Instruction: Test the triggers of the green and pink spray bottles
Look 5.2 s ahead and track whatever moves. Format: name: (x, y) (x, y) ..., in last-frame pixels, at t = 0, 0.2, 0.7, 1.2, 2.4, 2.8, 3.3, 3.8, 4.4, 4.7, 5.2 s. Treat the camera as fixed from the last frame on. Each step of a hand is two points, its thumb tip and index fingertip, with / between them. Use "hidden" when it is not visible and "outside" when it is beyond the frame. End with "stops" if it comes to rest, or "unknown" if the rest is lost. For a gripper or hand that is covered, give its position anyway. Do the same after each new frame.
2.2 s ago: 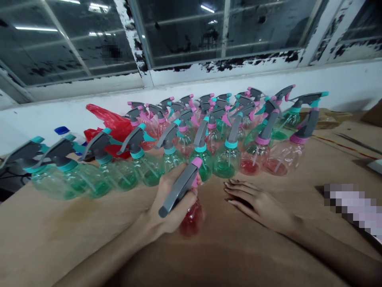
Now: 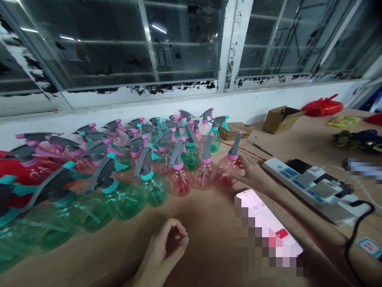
green spray bottle: outside outside outside outside outside hidden outside (122, 263) (103, 280) (84, 286) (77, 282)
left hand: (184, 236)/(183, 238) (183, 236)/(181, 239) (164, 246)/(165, 249) outside outside unknown
right hand: (228, 174)/(230, 158) (228, 174)/(230, 158) (227, 176)/(234, 155) (155, 270)/(155, 259) outside outside outside/(141, 236) outside/(150, 227) outside/(139, 237) outside/(147, 241) outside/(152, 245)

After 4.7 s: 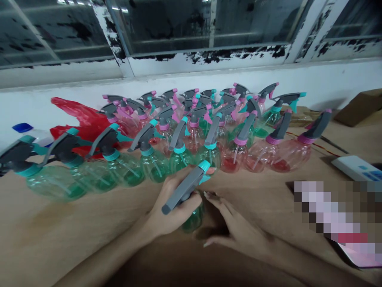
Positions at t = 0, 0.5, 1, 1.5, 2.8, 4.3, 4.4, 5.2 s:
green spray bottle: (190, 207) (187, 201) (185, 199) (187, 196) stops
left hand: (196, 194)/(212, 174) (190, 188)/(203, 181) (190, 187)/(206, 179) (192, 187)/(207, 168) (192, 187)/(205, 182) (192, 187)/(204, 185) (192, 188)/(203, 187) (191, 186)/(206, 173)
right hand: (208, 245)/(205, 195) (209, 242)/(205, 200) (211, 238)/(204, 204) stops

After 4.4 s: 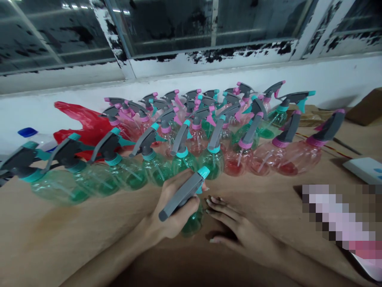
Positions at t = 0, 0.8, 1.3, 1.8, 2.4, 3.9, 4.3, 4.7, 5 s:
left hand: (195, 196)/(207, 194) (194, 193)/(210, 179) (197, 193)/(210, 181) (195, 196)/(207, 192) (195, 193)/(213, 182) (199, 192)/(211, 182) (200, 189)/(211, 177) (207, 196)/(210, 175) (206, 203)/(200, 182)

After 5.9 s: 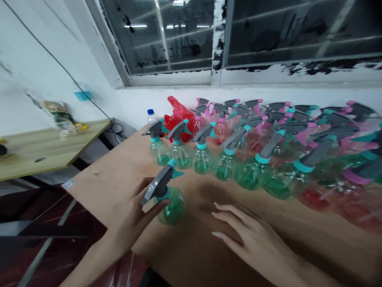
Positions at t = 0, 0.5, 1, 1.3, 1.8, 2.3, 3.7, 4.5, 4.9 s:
green spray bottle: (167, 199) (126, 166) (135, 153) (139, 147) (139, 147) (142, 141) stops
green spray bottle: (158, 147) (158, 147) (157, 151) (156, 152) (154, 153) (156, 182) (251, 209) (247, 208) (246, 209)
left hand: (167, 198)/(166, 183) (126, 163)/(124, 160) unknown
right hand: (219, 233)/(213, 217) (157, 139)/(158, 135) (148, 141)/(149, 129) (149, 140)/(151, 135) (145, 141)/(148, 137) (145, 173)/(152, 168) (293, 208)/(285, 203) (270, 221)/(262, 202) (269, 222)/(260, 205)

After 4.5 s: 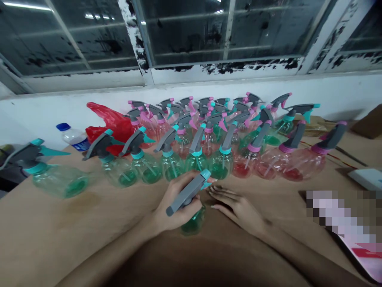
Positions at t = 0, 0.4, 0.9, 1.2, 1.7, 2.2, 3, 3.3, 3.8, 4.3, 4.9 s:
left hand: (197, 198)/(210, 189) (197, 198)/(211, 188) (197, 196)/(205, 191) (199, 196)/(209, 183) (199, 197)/(209, 183) (198, 197)/(209, 183) (200, 193)/(208, 185) (200, 195)/(210, 181) (200, 194)/(209, 183) (200, 195)/(209, 180) (197, 195)/(205, 189)

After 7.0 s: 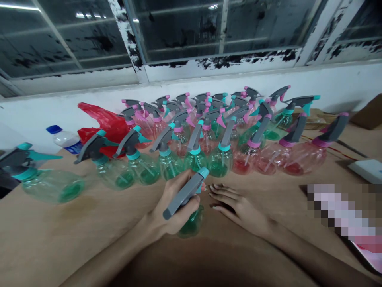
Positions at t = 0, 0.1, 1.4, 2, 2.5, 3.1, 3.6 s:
left hand: (197, 196)/(203, 191) (198, 195)/(205, 187) (198, 194)/(205, 185) (197, 194)/(203, 188) (198, 191)/(204, 183) (209, 196)/(205, 175) (196, 208)/(187, 199)

